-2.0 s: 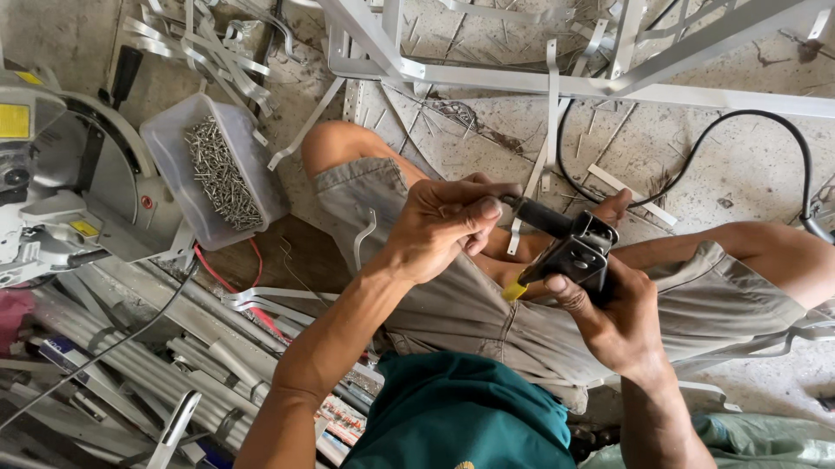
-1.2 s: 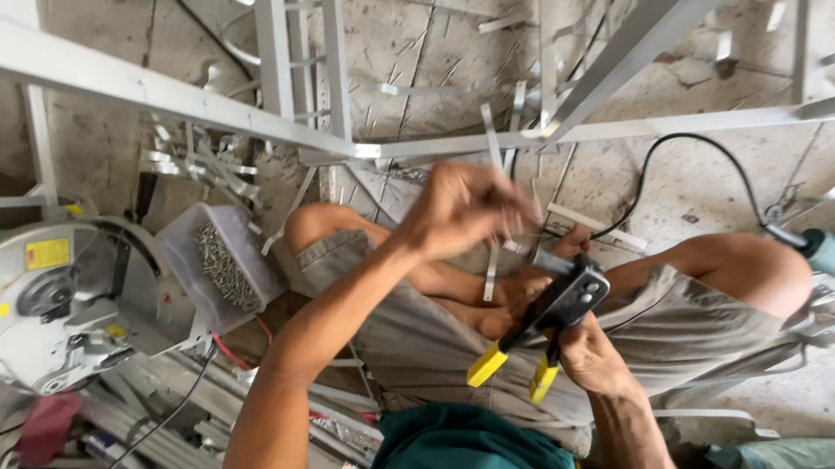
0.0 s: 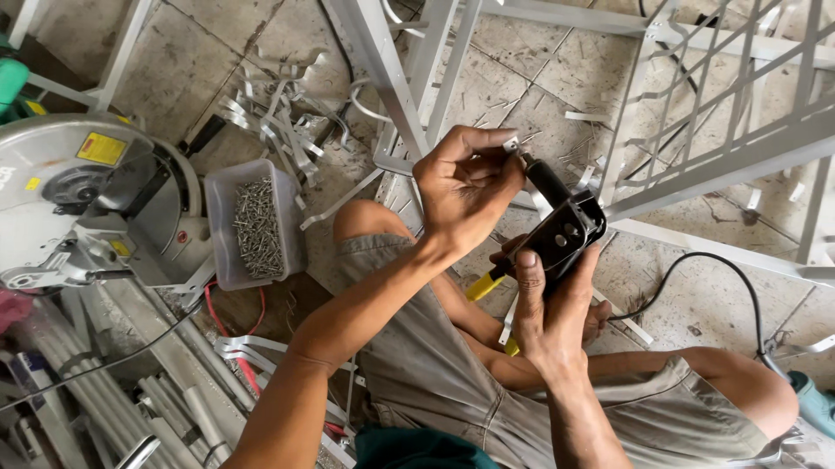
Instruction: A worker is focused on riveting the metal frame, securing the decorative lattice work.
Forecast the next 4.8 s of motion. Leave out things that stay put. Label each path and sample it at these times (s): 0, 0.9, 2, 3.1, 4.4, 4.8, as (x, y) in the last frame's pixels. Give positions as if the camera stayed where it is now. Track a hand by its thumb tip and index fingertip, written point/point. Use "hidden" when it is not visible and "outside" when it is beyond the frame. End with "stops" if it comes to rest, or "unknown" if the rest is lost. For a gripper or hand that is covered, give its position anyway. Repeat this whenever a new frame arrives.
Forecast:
black hand riveter with yellow grips: (555, 245) outside outside outside outside outside
left hand: (518, 161)/(514, 137) outside outside outside outside outside
right hand: (527, 255)/(547, 234) outside outside (520, 65)/(496, 71) (500, 39)/(486, 76) (449, 73)/(435, 86)

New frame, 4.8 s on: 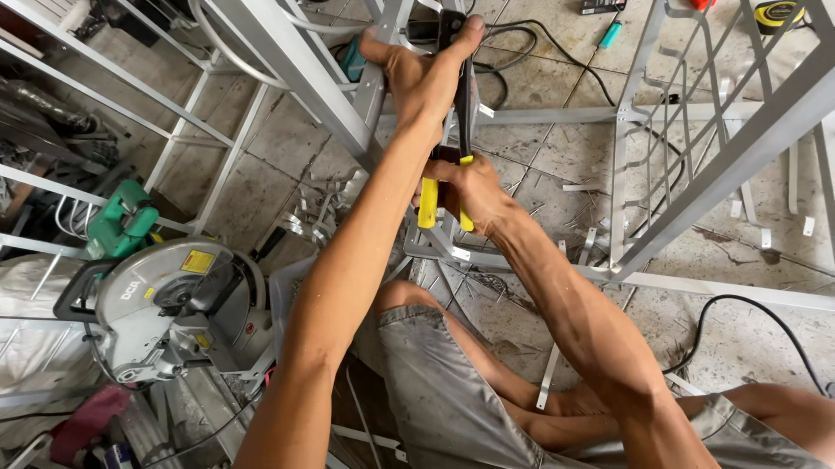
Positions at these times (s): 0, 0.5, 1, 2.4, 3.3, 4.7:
black hand riveter with yellow grips: (457, 98) (516, 300) (602, 360) (542, 370) (544, 405) (546, 178)
bent aluminium strip: hidden hidden hidden (432, 66) (432, 66) (470, 98)
blind rivet: hidden hidden hidden (489, 320) (499, 340) (514, 134)
left hand: (480, 22)/(388, 40) (514, 280)/(511, 295) (301, 315)/(295, 309) (484, 332)/(492, 322) (502, 340)/(503, 331) (477, 119)/(490, 116)
right hand: (426, 176)/(419, 185) (510, 363)/(517, 380) (570, 376)/(583, 370) (524, 387)/(548, 400) (534, 451)/(548, 373) (539, 170)/(559, 156)

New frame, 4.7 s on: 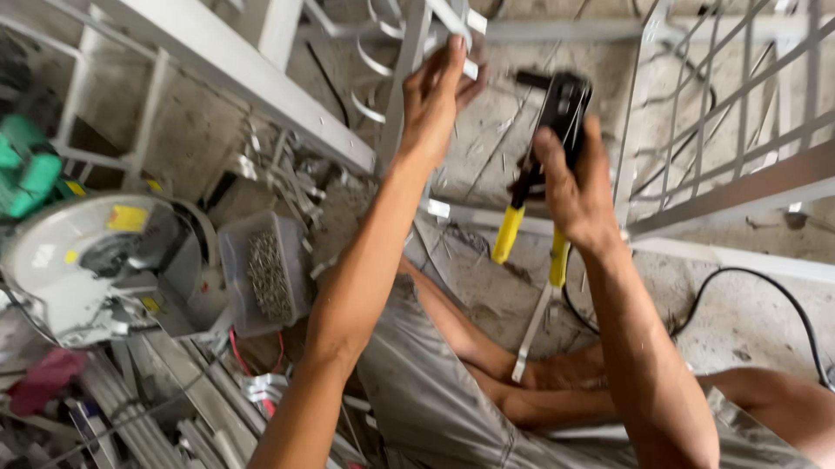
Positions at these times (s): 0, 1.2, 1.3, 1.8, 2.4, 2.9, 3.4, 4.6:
black hand riveter with yellow grips: (551, 143) (474, 114) (474, 117) (461, 117) (452, 139) (450, 140) (454, 141) (502, 303)
bent aluminium strip: (446, 16) hidden hidden outside outside outside outside hidden
blind rivet: (509, 76) (421, 63) (420, 66) (411, 64) hidden hidden hidden hidden
left hand: (458, 50)/(477, 43) (482, 83)/(378, 67) (486, 84)/(383, 64) (481, 75)/(382, 63) (481, 76)/(403, 69) (484, 76)/(408, 71) (487, 83)/(406, 73) (489, 294)/(503, 276)
right hand: (542, 136)/(570, 108) (460, 98)/(469, 93) (458, 101)/(465, 89) (447, 105)/(451, 98) (431, 198)/(432, 208) (419, 191)/(422, 193) (419, 190)/(428, 193) (522, 373)/(536, 382)

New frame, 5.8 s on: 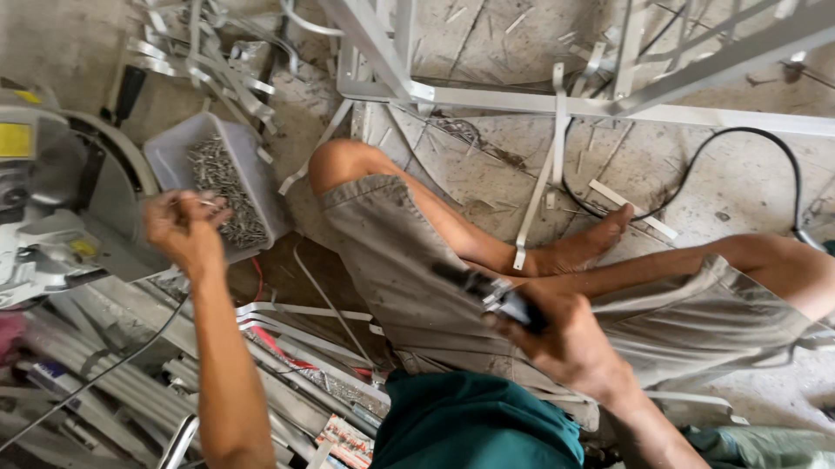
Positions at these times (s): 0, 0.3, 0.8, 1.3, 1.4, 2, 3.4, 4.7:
black hand riveter with yellow grips: (509, 302) (539, 257) (566, 312) (613, 303) (642, 289) (666, 263) outside outside
bent aluminium strip: (560, 124) (560, 124) (560, 124) (560, 124) (573, 120) (560, 147) outside outside
blind rivet: (209, 203) (470, 203) (482, 272) (572, 254) (609, 216) (647, 174) outside hidden
left hand: (196, 197)/(195, 195) (451, 211)/(456, 196) (478, 279)/(488, 274) (647, 198)/(652, 198) (617, 91)/(607, 95) (580, 61)/(577, 46) outside outside
right hand: (489, 325)/(510, 313) (527, 283)/(550, 294) (562, 346)/(548, 317) (589, 331)/(602, 294) (629, 308)/(637, 316) (660, 265)/(654, 245) outside outside

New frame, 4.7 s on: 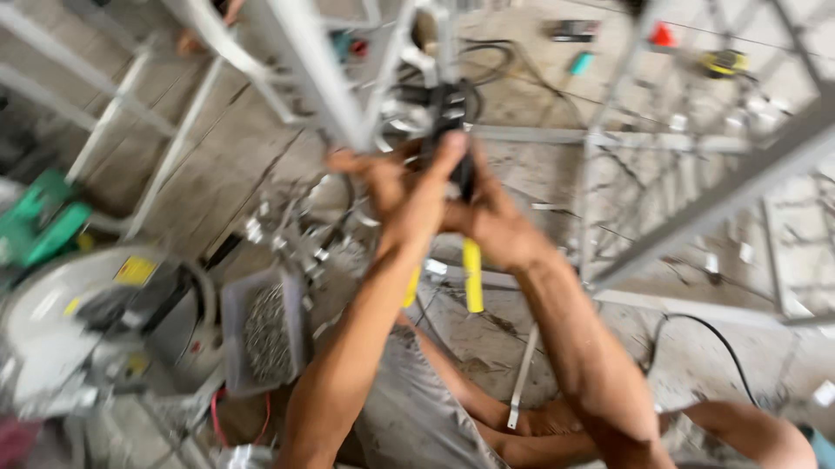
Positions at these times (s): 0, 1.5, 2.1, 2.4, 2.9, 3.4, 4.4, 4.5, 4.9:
black hand riveter with yellow grips: (450, 163) (442, 188) (439, 185) (440, 183) (442, 183) (513, 279) (514, 426) (490, 435) (495, 421)
bent aluminium strip: (407, 124) (413, 76) (400, 76) stops
left hand: (461, 141)/(387, 152) (430, 139)/(326, 164) (439, 151)/(341, 159) (435, 153)/(343, 164) (433, 155)/(346, 159) (443, 292)/(384, 256) (274, 355)/(277, 346) (276, 356)/(278, 346) (262, 338)/(262, 339)
right hand: (434, 206)/(455, 145) (433, 287)/(423, 265) (445, 252)/(445, 254) (413, 268)/(425, 245) (404, 284)/(408, 240) (465, 330)/(477, 355) (499, 446)/(511, 441) (474, 457)/(491, 456) (484, 445)/(499, 450)

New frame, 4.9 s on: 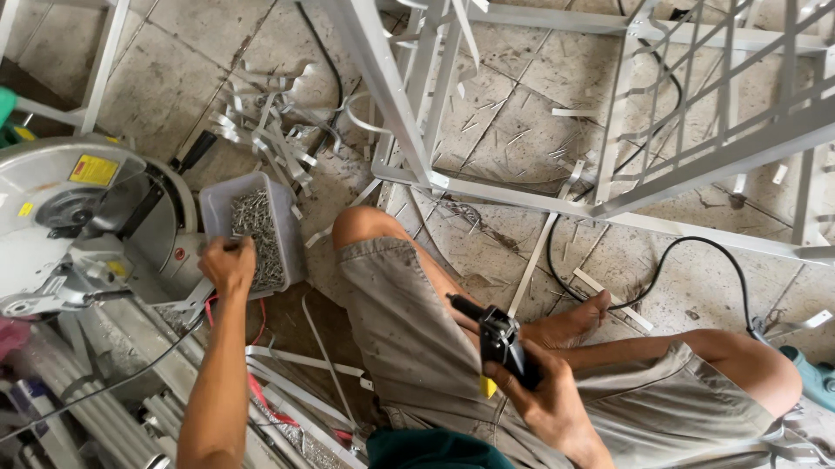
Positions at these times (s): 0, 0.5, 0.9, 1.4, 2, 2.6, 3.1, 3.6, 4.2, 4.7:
black hand riveter with yellow grips: (502, 348) (544, 320) (560, 321) (544, 294) (523, 150) (523, 130) (484, 138) (471, 155) (467, 162) (473, 158)
bent aluminium strip: (466, 29) hidden hidden hidden (469, 48) (467, 47) (437, 34) outside stops
blind rivet: (235, 245) (500, 242) (521, 245) (528, 227) (483, 93) (466, 88) (432, 88) hidden hidden hidden
left hand: (251, 245)/(251, 246) (479, 227)/(481, 217) (511, 224)/(509, 223) (525, 216)/(525, 209) (448, 83)/(457, 80) (455, 97)/(459, 94) (477, 83)/(410, 71) (491, 102)/(415, 83) (507, 92)/(419, 80) (515, 91)/(425, 74)
right hand: (489, 370)/(503, 375) (525, 329)/(525, 338) (541, 330)/(543, 348) (528, 329)/(536, 278) (508, 149)/(540, 135) (498, 137)/(510, 128) (474, 140)/(465, 121) (443, 222)/(429, 219) (431, 220)/(431, 234) (434, 212)/(432, 230)

